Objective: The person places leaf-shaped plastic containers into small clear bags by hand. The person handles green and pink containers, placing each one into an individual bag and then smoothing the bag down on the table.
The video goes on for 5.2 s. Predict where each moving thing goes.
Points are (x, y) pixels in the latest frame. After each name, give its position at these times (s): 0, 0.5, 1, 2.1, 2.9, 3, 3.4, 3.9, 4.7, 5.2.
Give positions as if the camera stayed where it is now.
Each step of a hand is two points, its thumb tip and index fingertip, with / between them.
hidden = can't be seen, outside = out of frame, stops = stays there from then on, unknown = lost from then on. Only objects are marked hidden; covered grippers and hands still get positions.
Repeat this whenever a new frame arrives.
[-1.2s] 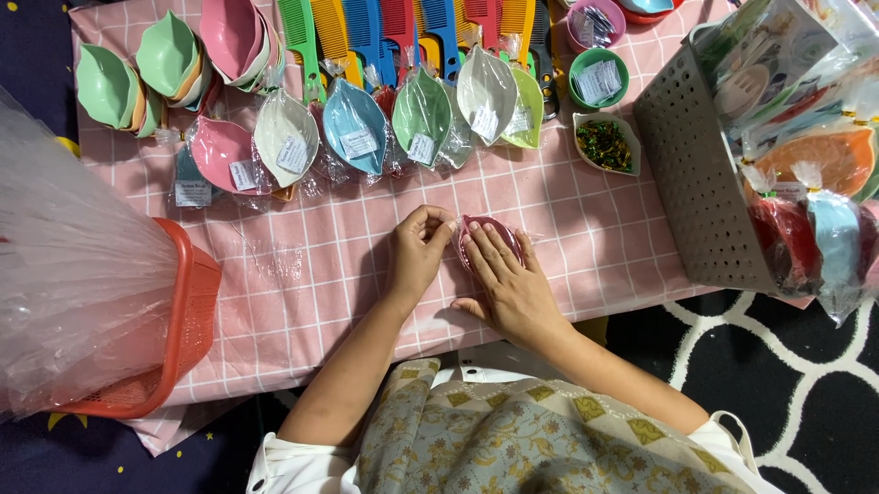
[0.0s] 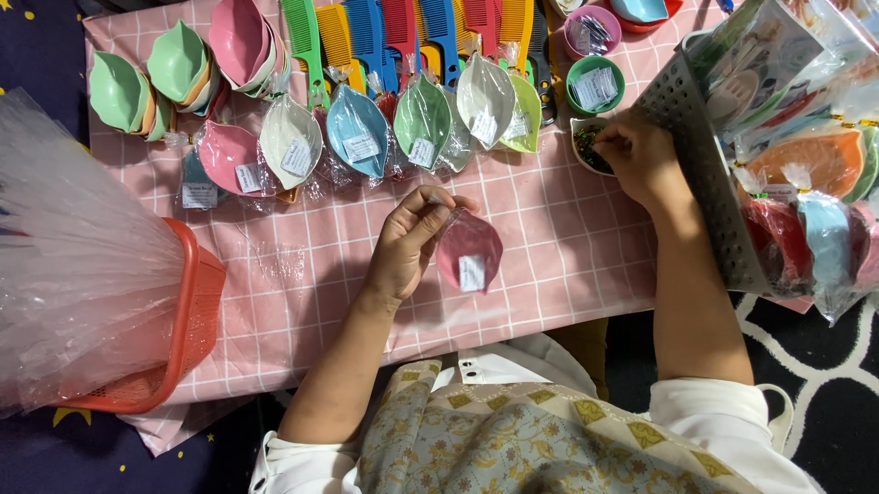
pink leaf-shaped dish in clear bag: (470, 252) (487, 255) (481, 242) (470, 252) (464, 257) (464, 257) (464, 252) (455, 256) (461, 266) (467, 279)
small green twist tie: hidden (523, 192) (507, 213) (484, 221) (479, 220) (478, 218) (468, 222) (459, 232) stops
left hand: (448, 205)/(456, 204) (504, 216)/(509, 208) (496, 215)/(499, 218) (476, 215)/(482, 208) (466, 218)/(473, 213) (462, 219)/(473, 215) (452, 224)/(464, 220) (440, 234)/(451, 234) (450, 243)/(454, 240) (455, 238)/(453, 236)
right hand: (601, 143)/(596, 139) (536, 194)/(529, 196) (513, 199)/(505, 211) (494, 238)/(494, 234) (483, 226)/(478, 222) (481, 225)/(476, 221) (473, 223)/(472, 219) (467, 232)/(461, 230) (460, 236)/(461, 233) (460, 246)/(460, 243)

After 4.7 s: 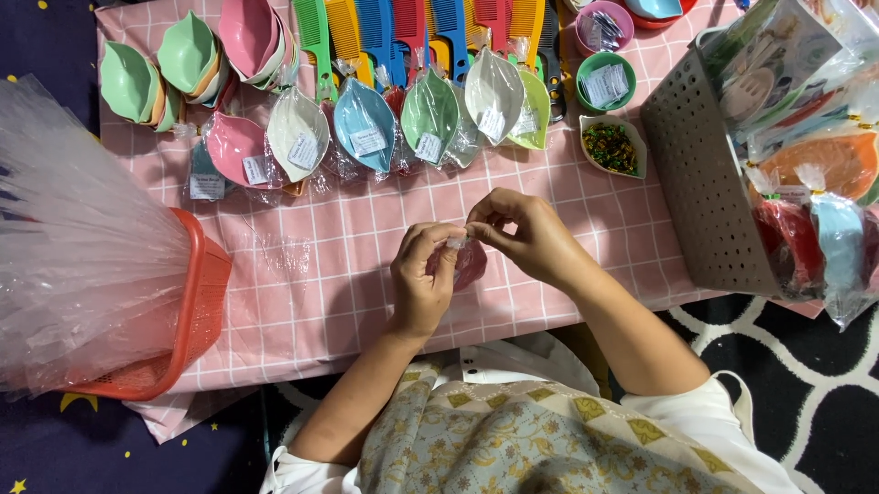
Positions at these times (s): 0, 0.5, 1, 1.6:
pink leaf-shaped dish in clear bag: (466, 261) (471, 274) (471, 243) (473, 244)
small green twist tie: (466, 231) (466, 230) (441, 218) (443, 217)
left hand: (455, 237)/(460, 235) (461, 233)/(459, 231) (432, 216)/(431, 211) (436, 216)/(438, 207)
right hand: (466, 231)/(467, 227) (465, 241)/(465, 238) (450, 276)/(453, 221) (440, 292)/(444, 228)

